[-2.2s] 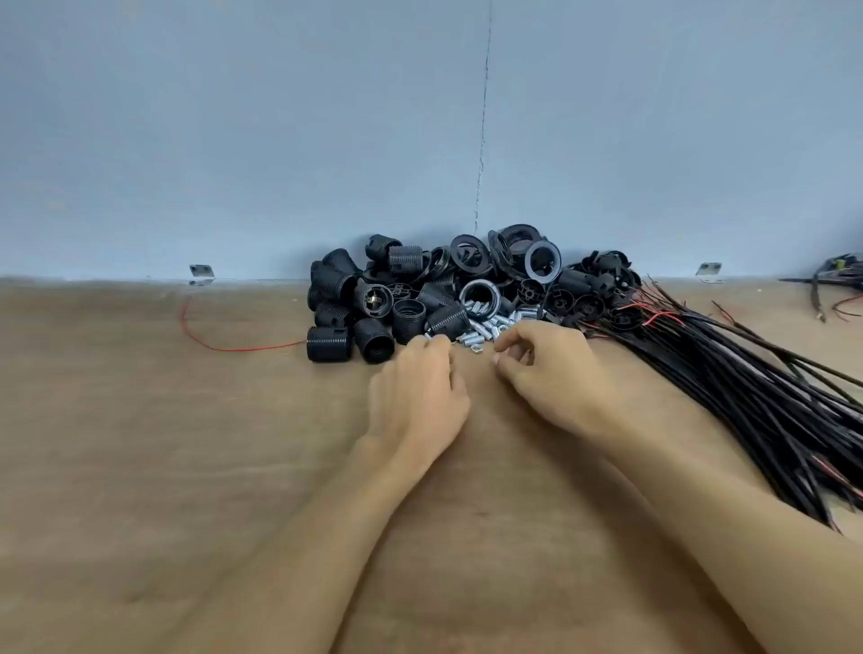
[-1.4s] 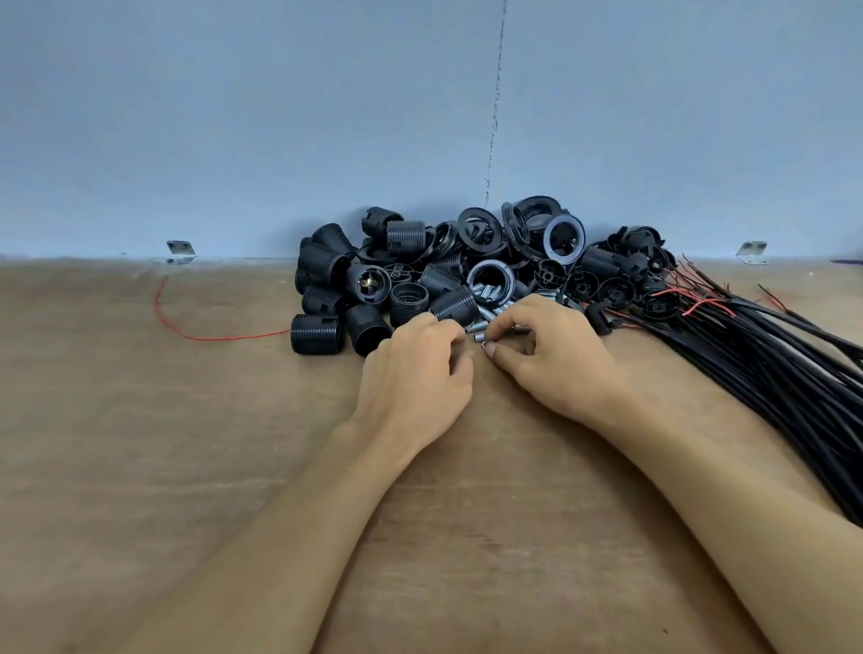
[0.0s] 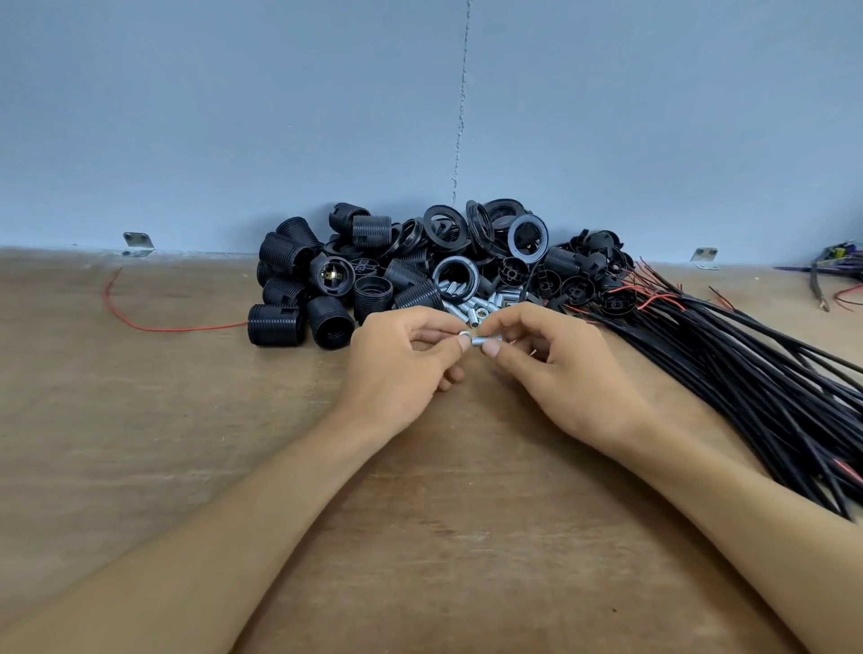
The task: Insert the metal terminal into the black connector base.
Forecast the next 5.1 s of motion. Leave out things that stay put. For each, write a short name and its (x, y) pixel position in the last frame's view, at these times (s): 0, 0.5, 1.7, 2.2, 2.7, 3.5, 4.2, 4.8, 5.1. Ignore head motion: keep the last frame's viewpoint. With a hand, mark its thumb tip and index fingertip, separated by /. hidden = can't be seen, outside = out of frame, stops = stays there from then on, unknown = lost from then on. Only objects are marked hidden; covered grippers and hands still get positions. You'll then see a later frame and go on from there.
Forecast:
silver threaded metal tube: (483, 341) (486, 341) (484, 337) (494, 340) (487, 339) (486, 347) (507, 332) (501, 337) (503, 342)
small silver nut: (465, 337) (472, 339) (470, 337) (482, 340) (477, 340) (477, 347) (498, 332) (494, 337) (497, 346)
left hand: (461, 340)/(464, 330) (465, 352)/(478, 334) (473, 348)/(474, 333) (482, 352)/(483, 327) (480, 352)/(485, 331) (475, 359)/(486, 336) (485, 353)/(496, 342) (471, 356)/(492, 302) (470, 360)/(497, 334)
right hand: (486, 345)/(479, 338) (487, 349)/(478, 337) (488, 341)/(477, 331) (502, 309)/(504, 361) (491, 327)/(487, 332) (489, 338)/(487, 350) (510, 311)/(516, 357) stops

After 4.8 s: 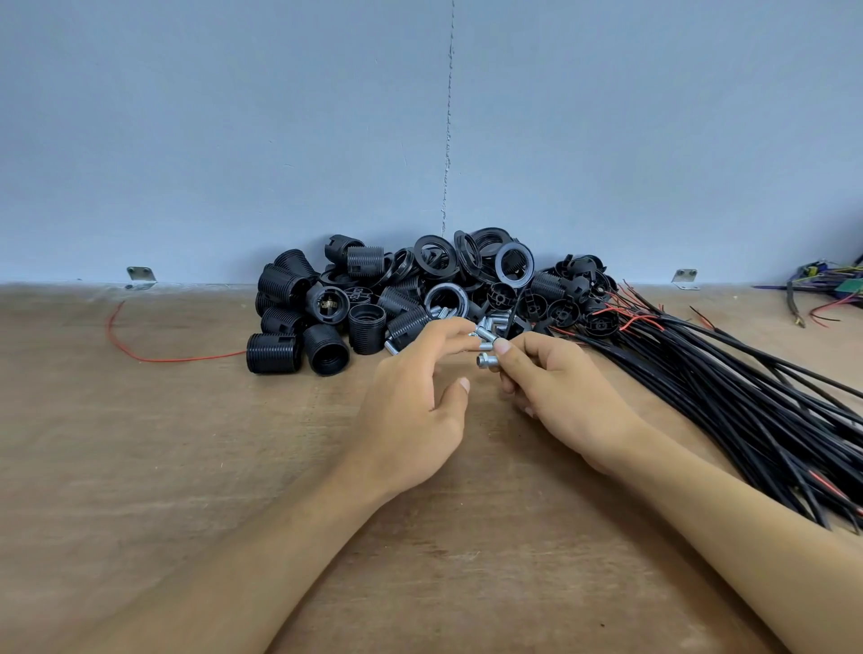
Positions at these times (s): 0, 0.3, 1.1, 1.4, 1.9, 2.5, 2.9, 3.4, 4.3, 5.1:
silver threaded metal tube: (489, 360) (491, 365) (492, 366) (494, 366) (482, 362) (487, 363) (486, 363) (480, 363) (474, 365) (461, 360)
small silver nut: (483, 360) (486, 369) (488, 369) (492, 369) (475, 362) (480, 363) (483, 363) (479, 363) (473, 365) (450, 363)
left hand: (461, 379)/(479, 328) (461, 383)/(485, 357) (454, 381)/(486, 352) (461, 385)/(488, 356) (452, 378)/(475, 341) (465, 385)/(485, 331) (460, 384)/(483, 337) (470, 377)/(477, 336) (478, 380)/(479, 346) (458, 366)/(472, 342)
right hand: (494, 338)/(502, 380) (494, 339)/(502, 376) (498, 342)/(496, 368) (498, 343)/(496, 366) (489, 362)/(483, 359) (492, 359)/(488, 356) (493, 360)/(489, 357) (492, 350)/(487, 356) (484, 361)/(481, 364) (545, 353)/(534, 323)

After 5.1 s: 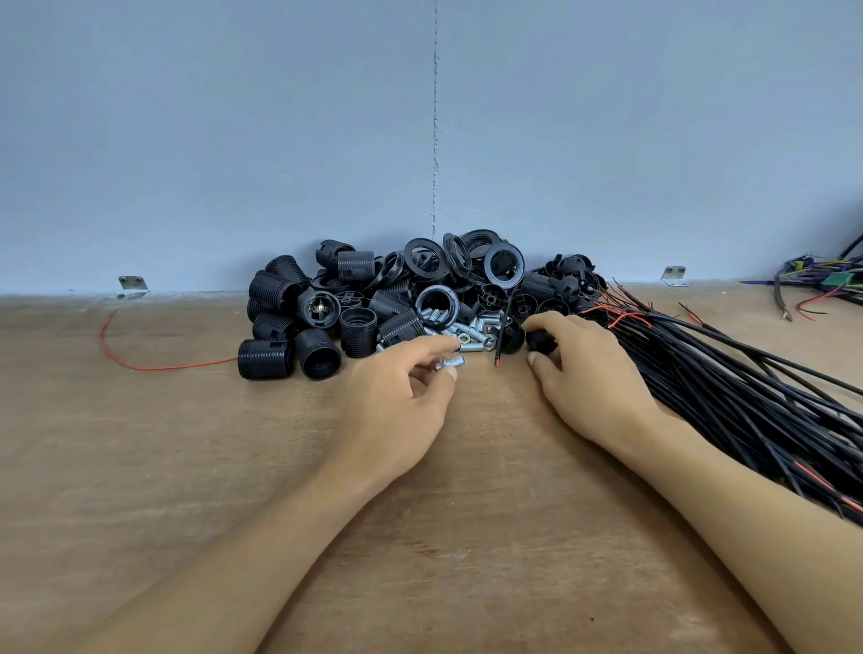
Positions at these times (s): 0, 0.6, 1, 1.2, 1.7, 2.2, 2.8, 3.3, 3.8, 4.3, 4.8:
silver threaded metal tube: (450, 361) (437, 344) (442, 352) (438, 351) (442, 353) (447, 356) (449, 353) (461, 362) (449, 356) (447, 347) (451, 360)
small silver nut: (440, 364) (446, 346) (451, 353) (447, 351) (449, 353) (455, 356) (458, 353) (471, 362) (457, 356) (454, 346) (457, 360)
black domed connector base cap: (541, 341) (476, 339) (470, 350) (465, 352) (465, 352) (471, 354) (475, 354) (490, 366) (473, 357) (470, 345) (472, 361)
left hand: (448, 367)/(461, 343) (441, 347)/(448, 334) (446, 354)/(443, 340) (442, 353)/(440, 339) (442, 350)/(447, 343) (447, 360)/(453, 348) (450, 361)/(456, 345) (462, 369)/(467, 352) (451, 361)/(455, 348) (445, 351)/(449, 341) (449, 363)/(455, 353)
right hand: (535, 352)/(523, 323) (486, 349)/(485, 324) (472, 359)/(476, 346) (471, 362)/(472, 351) (472, 362)/(472, 356) (479, 336)/(465, 343) (482, 325)/(474, 369) (493, 314)/(491, 370) (506, 297)/(458, 347) (498, 306)/(470, 390) (491, 316)/(456, 342)

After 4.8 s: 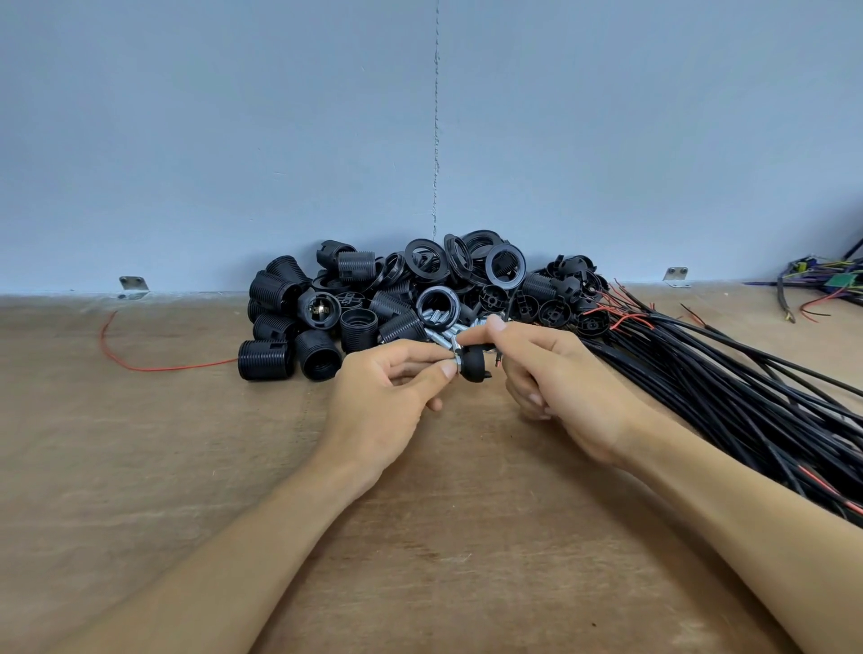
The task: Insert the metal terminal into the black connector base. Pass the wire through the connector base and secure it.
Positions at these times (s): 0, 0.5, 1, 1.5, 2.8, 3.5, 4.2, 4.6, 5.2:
silver threaded metal tube: (452, 361) (450, 359) (451, 363) (458, 367) (366, 350) hidden hidden hidden hidden
black domed connector base cap: (473, 363) (470, 358) (470, 359) (477, 368) (370, 335) (382, 336) (404, 341) (414, 345) (418, 346)
black threaded socket shell: (401, 329) (401, 329) (401, 329) (401, 329) (401, 329) (408, 333) (468, 363) (464, 369) (465, 356)
left hand: (450, 365)/(456, 355) (444, 357)/(454, 359) (448, 356)/(459, 371) (454, 358)/(463, 379) (359, 327)/(382, 324) (369, 326)/(383, 335) (395, 331)/(408, 337) (403, 332)/(412, 335) (414, 333)/(416, 333)
right hand: (493, 317)/(458, 344) (466, 383)/(466, 337) (469, 375)/(471, 342) (473, 332)/(472, 384) (459, 375)/(454, 351) (398, 349)/(399, 311) (484, 357)/(480, 347) (464, 383)/(466, 344) (461, 363)/(457, 319)

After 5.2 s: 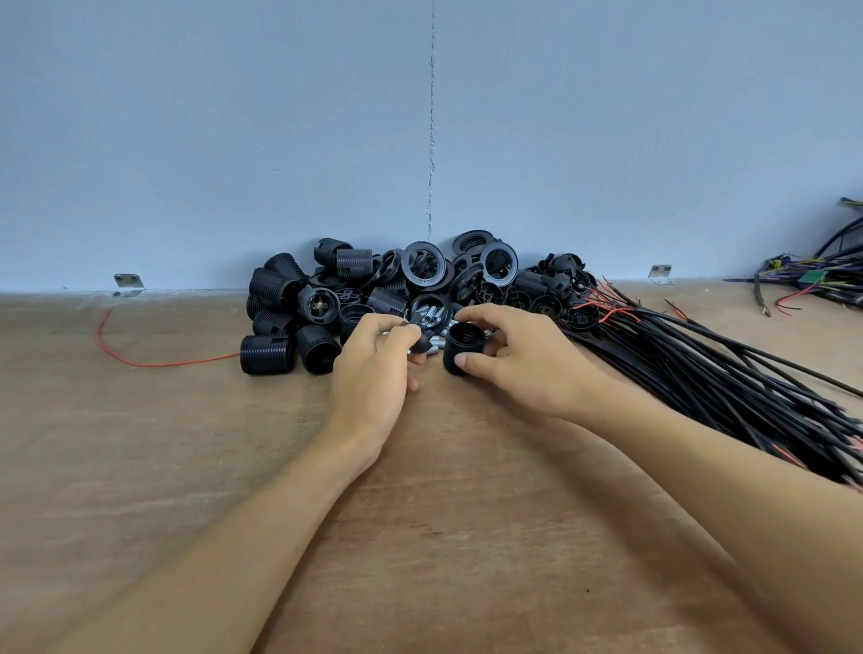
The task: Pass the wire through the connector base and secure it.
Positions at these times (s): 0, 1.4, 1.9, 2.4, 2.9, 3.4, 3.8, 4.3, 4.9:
black domed connector base cap: (417, 340) (446, 352) (442, 352) (454, 387) (438, 368) (442, 367) (447, 366) (454, 368) (464, 376)
black cable with red and black leads: hidden (498, 276) (520, 348) (498, 340) (519, 277) (606, 279) (643, 279) (646, 276) (597, 249)
left hand: (413, 327)/(415, 327) (462, 364)/(450, 327) (460, 366)/(453, 333) (487, 393)/(468, 384) (476, 366)/(454, 367) (455, 390)/(465, 352) (468, 386)/(468, 347) (482, 386)/(472, 347) (490, 393)/(479, 354)
right hand: (458, 356)/(454, 313) (509, 270)/(505, 261) (510, 268)/(506, 256) (523, 285)/(520, 279) (472, 319)/(472, 330) (545, 299)/(534, 318) (577, 286)/(559, 301) (561, 294)/(544, 308) (526, 307)/(524, 334)

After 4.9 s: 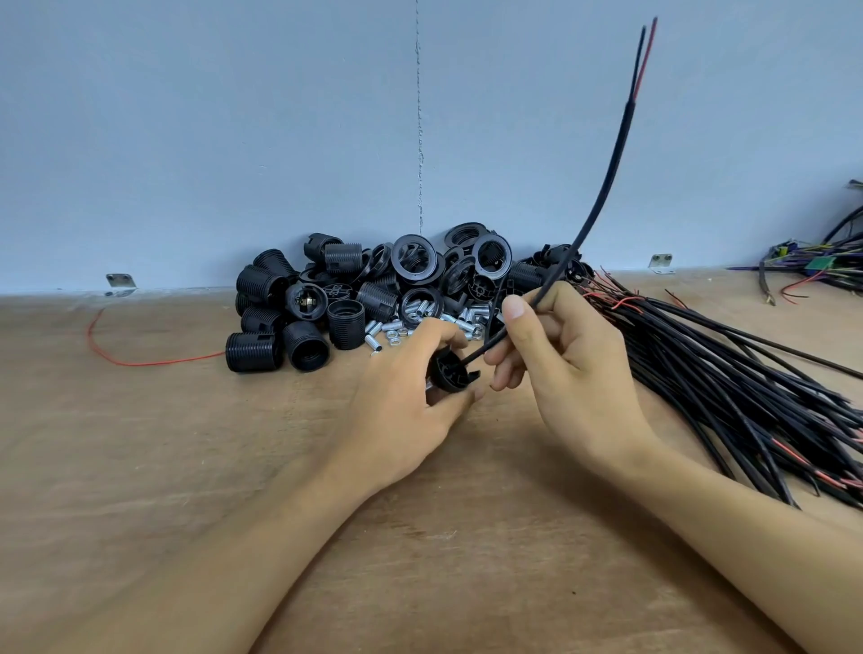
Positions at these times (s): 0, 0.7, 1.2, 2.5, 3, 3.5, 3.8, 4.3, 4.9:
silver threaded metal tube: hidden (453, 386) (430, 349) hidden (454, 316) (482, 333) (482, 329) (494, 343) (501, 357)
small silver nut: hidden (460, 380) (439, 346) hidden (446, 316) (474, 332) (474, 328) (487, 343) (494, 358)
black domed connector base cap: (450, 371) (474, 370) (456, 340) (466, 323) (430, 314) (459, 324) (458, 323) (470, 343) (476, 360)
black cable with red and black leads: (583, 236) (552, 280) (555, 299) (442, 323) (516, 313) (514, 341) (529, 331) (572, 335) (585, 345)
left hand: (479, 388)/(465, 348) (511, 379)/(489, 323) (489, 363)/(451, 332) (479, 343)/(478, 323) (445, 322)/(437, 308) (471, 335)/(469, 316) (473, 336)/(463, 319) (486, 363)/(475, 322) (488, 382)/(499, 341)
right hand: (510, 298)/(510, 327) (522, 286)/(521, 318) (505, 310)/(493, 325) (492, 327)/(478, 338) (556, 294)/(576, 334) (519, 317)/(521, 336) (523, 314)/(527, 337) (558, 315)/(570, 341) (514, 324)/(511, 327)

